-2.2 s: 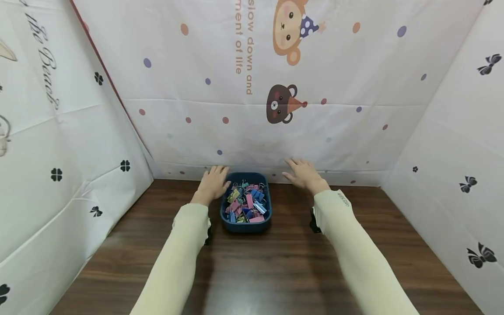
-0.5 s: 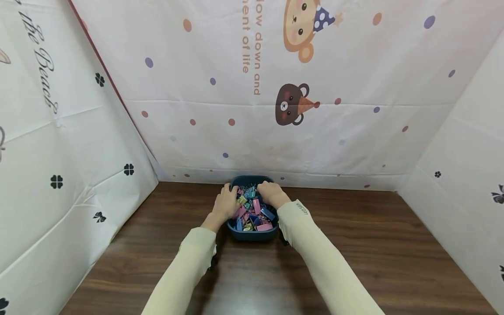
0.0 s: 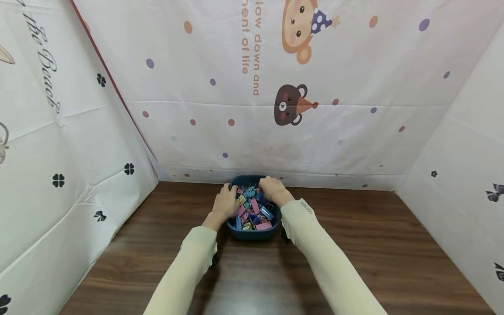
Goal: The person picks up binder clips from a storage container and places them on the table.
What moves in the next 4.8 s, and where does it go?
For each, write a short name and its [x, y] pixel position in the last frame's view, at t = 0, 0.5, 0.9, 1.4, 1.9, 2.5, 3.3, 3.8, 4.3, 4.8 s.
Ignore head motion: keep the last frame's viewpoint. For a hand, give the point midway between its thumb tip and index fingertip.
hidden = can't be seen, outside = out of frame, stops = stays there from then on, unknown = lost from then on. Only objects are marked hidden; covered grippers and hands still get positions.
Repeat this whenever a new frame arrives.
blue binder clip: [261, 196] [261, 189] [262, 184] [277, 173] [299, 187] [301, 200] [291, 196] stops
right hand: [263, 194] [261, 185] [264, 179] [282, 169] [307, 185] [309, 198] [300, 194] [300, 190] [285, 175] [265, 202]

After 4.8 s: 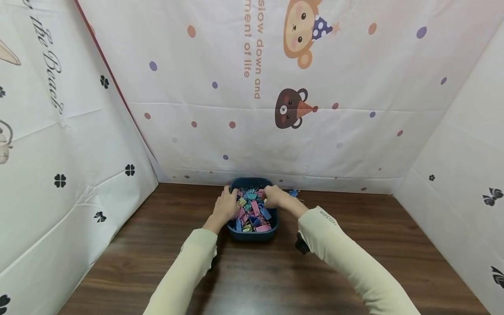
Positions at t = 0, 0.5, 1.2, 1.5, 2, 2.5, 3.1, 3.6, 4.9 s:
blue binder clip: [265, 214] hidden hidden hidden hidden hidden hidden [300, 195] [303, 198]
right hand: [265, 204] [264, 216] [265, 208] [274, 197] [304, 192] [317, 196] [306, 199] [308, 199] [256, 204]

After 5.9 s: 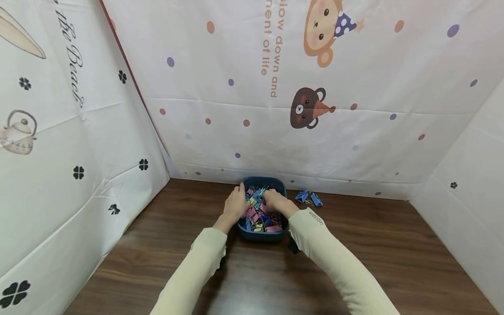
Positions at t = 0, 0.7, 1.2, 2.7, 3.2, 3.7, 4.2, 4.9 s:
pink binder clip: hidden [269, 205] [288, 189] hidden hidden hidden [329, 200] [329, 200]
right hand: [266, 212] [270, 204] [291, 191] [330, 205] [326, 198] [292, 192] [261, 218] [263, 222]

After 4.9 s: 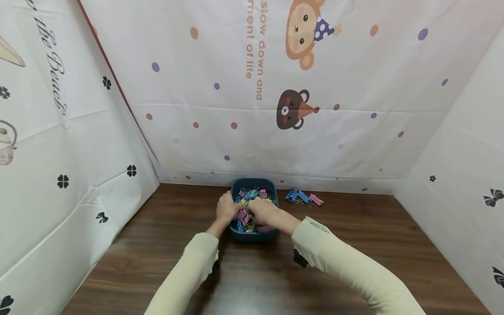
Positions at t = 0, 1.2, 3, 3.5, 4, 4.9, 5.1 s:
blue binder clip: [239, 226] [302, 187] [330, 197] [328, 202] stops
right hand: [253, 222] [306, 181] [346, 198] [341, 202] [336, 204] [258, 218] [258, 227]

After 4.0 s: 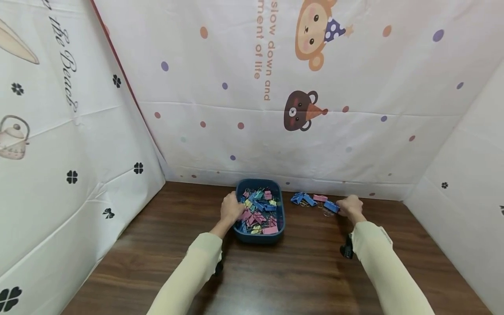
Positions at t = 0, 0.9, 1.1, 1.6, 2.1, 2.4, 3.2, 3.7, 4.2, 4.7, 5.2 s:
pink binder clip: [269, 230] [269, 230] [269, 230] [271, 229] [273, 228] [274, 222] [294, 198] [295, 207] stops
right hand: [344, 208] [263, 220] [263, 229] [268, 236] [268, 229] [270, 220] [293, 198] [297, 207] [298, 205] [301, 199] [278, 204]

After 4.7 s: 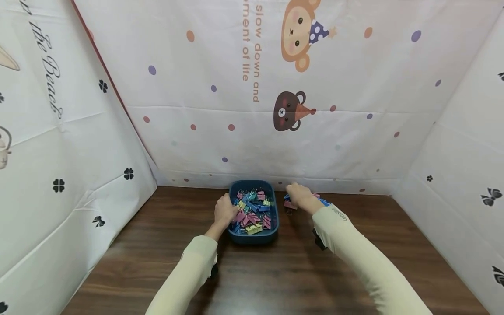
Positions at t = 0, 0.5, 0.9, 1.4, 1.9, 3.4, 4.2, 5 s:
yellow binder clip: [254, 229] [254, 229] [254, 229] [254, 229] [257, 229] [303, 203] [302, 207] [304, 208]
right hand: [293, 198] [270, 203] [256, 224] [255, 230] [256, 232] [311, 201] [308, 208] [298, 198]

